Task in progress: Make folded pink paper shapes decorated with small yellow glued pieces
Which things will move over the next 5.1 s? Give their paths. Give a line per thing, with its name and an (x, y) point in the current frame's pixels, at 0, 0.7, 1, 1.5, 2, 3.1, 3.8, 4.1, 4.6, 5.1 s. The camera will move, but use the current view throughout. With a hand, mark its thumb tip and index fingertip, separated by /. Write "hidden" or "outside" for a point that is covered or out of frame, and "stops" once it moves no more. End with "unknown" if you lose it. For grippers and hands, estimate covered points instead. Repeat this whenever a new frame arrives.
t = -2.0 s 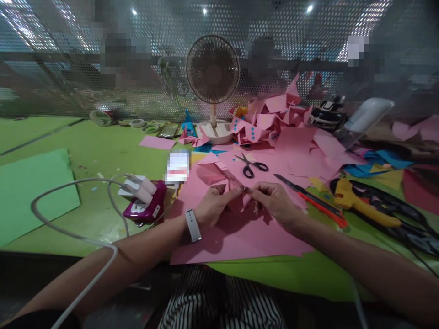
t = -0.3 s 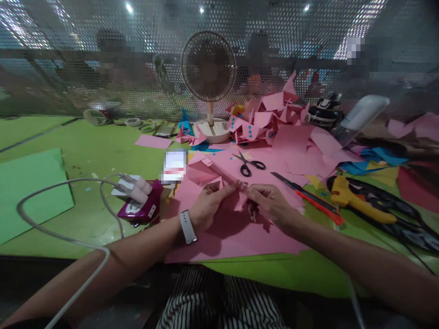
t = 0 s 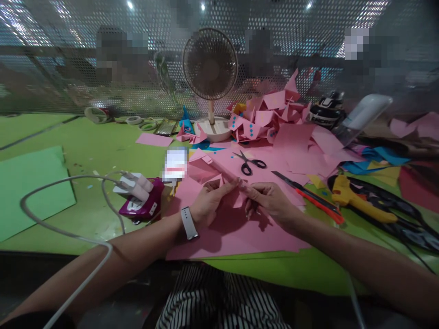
folded pink paper shape: (221, 173) (221, 172) (242, 175) (256, 189) (248, 163) (266, 187) (264, 179) (252, 162) (258, 167) (257, 164)
left hand: (238, 181)/(239, 185) (237, 179)/(242, 183) (248, 192)/(254, 185) (252, 185)/(261, 186) (232, 151)/(237, 147) (235, 153)/(242, 158) (232, 167)/(238, 159) (231, 169)/(236, 167) (222, 164)/(226, 143) (214, 160)/(219, 139)
right hand: (245, 188)/(246, 205) (249, 184)/(250, 194) (263, 177)/(260, 179) (259, 182)/(254, 180) (280, 158)/(274, 159) (277, 166)/(271, 166) (286, 161)/(281, 156) (292, 156)/(281, 150) (283, 173)/(281, 144) (277, 173)/(294, 141)

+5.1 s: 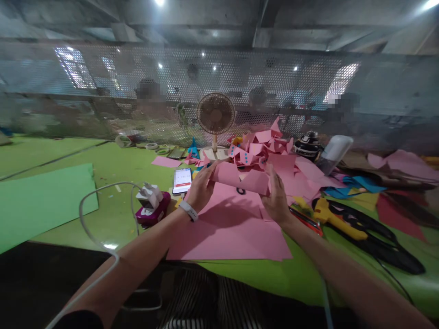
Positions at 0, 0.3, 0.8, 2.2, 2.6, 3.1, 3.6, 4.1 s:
folded pink paper shape: (241, 178) (240, 176) (238, 175) (230, 172) stops
left hand: (214, 178)/(219, 162) (214, 175)/(216, 161) (213, 180)/(214, 163) (222, 187)/(229, 179) (227, 197)/(236, 195) (230, 203)/(240, 202) (227, 202)/(238, 201) (229, 193)/(238, 184)
right hand: (264, 191)/(271, 166) (260, 186)/(273, 163) (258, 187)/(266, 166) (260, 173)/(257, 171) (294, 155)/(292, 152) (297, 194)/(301, 195) (299, 192)/(302, 195) (288, 192)/(282, 194)

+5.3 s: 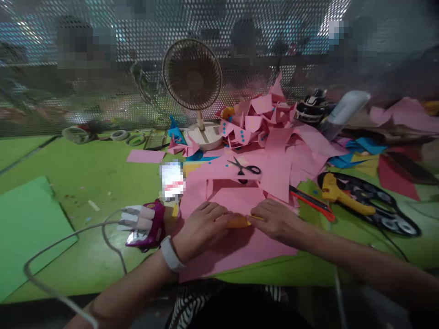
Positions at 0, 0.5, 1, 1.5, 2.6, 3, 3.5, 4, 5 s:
yellow paper strip: (239, 221) (240, 221) (240, 220) (238, 214) (229, 215) (230, 211) (228, 208) (229, 208) (231, 207)
left hand: (229, 226)/(238, 218) (231, 226)/(236, 223) (230, 225)/(229, 222) (225, 219)/(226, 216) (246, 266)/(244, 220) (250, 256)/(242, 208) (253, 256)/(242, 206) (250, 251)/(242, 205) unknown
right hand: (255, 221)/(247, 219) (255, 224)/(250, 224) (251, 224)/(253, 224) (250, 217)/(253, 218) (250, 214)/(252, 216) (249, 209)/(251, 212) (249, 206)/(251, 209) (250, 206)/(251, 208) (253, 205)/(256, 207)

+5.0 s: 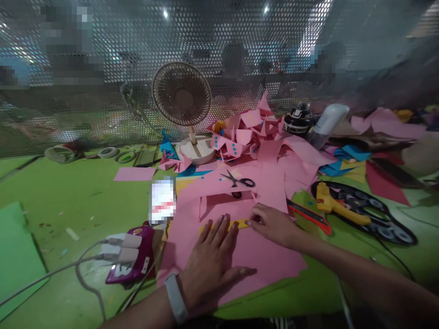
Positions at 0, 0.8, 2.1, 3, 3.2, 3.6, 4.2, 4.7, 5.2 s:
yellow paper strip: (228, 225) (229, 226) (226, 228) (231, 228) (231, 228) (226, 230) (232, 227) (222, 232) (219, 230)
right hand: (250, 222)/(253, 224) (247, 262)/(237, 223) (237, 232)/(242, 230) (253, 231)/(270, 236) (249, 225)/(262, 232) (237, 231)/(243, 224) (238, 232)/(243, 227) (238, 232)/(244, 227) (240, 232)/(239, 219)

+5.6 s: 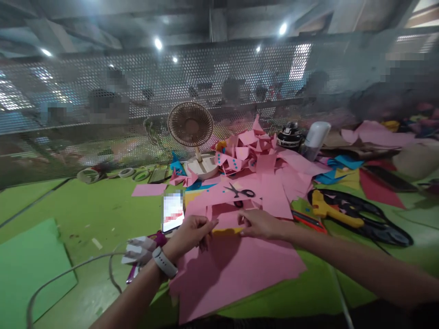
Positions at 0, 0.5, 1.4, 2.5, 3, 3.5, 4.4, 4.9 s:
yellow paper strip: (227, 231) (232, 226) (213, 224) (210, 221) (201, 215) (205, 220) (203, 216) (203, 211)
black-handled scissors: (239, 193) (239, 193) (239, 192) (248, 178) (221, 183) (215, 207) (229, 202) (224, 216)
left hand: (220, 222)/(212, 237) (225, 226)/(227, 219) (214, 222)/(217, 212) (209, 216)/(210, 215) (199, 212)/(203, 209) (206, 216)/(212, 211) (198, 211)/(201, 209) (202, 213)/(210, 214)
right hand: (242, 236)/(241, 226) (240, 228)/(241, 229) (250, 195)/(248, 190) (245, 178)/(245, 181) (233, 189)/(233, 187) (225, 211)/(221, 208) (221, 219)/(223, 209) (223, 227)/(224, 216)

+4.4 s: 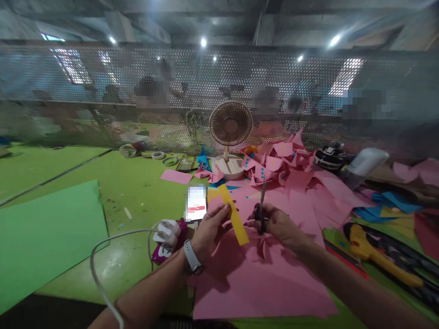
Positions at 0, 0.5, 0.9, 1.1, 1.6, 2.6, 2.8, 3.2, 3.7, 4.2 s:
yellow paper strip: (234, 215) (234, 210) (225, 203) (222, 202) (222, 203) (220, 202) (220, 202) (220, 202) (223, 203) (224, 202)
black-handled scissors: (262, 208) (253, 220) (259, 210) (261, 230) (262, 231) (264, 232) stops
left hand: (230, 208)/(232, 207) (235, 212)/(240, 214) (230, 206)/(231, 209) (228, 204)/(228, 206) (228, 204)/(227, 204) (231, 206)/(229, 203) (232, 205)/(229, 203) (232, 205)/(229, 204) (227, 203)/(227, 202) (226, 204)/(226, 202)
right hand: (253, 223)/(253, 213) (251, 232)/(253, 220) (261, 221)/(260, 224) (272, 232)/(261, 247) unknown

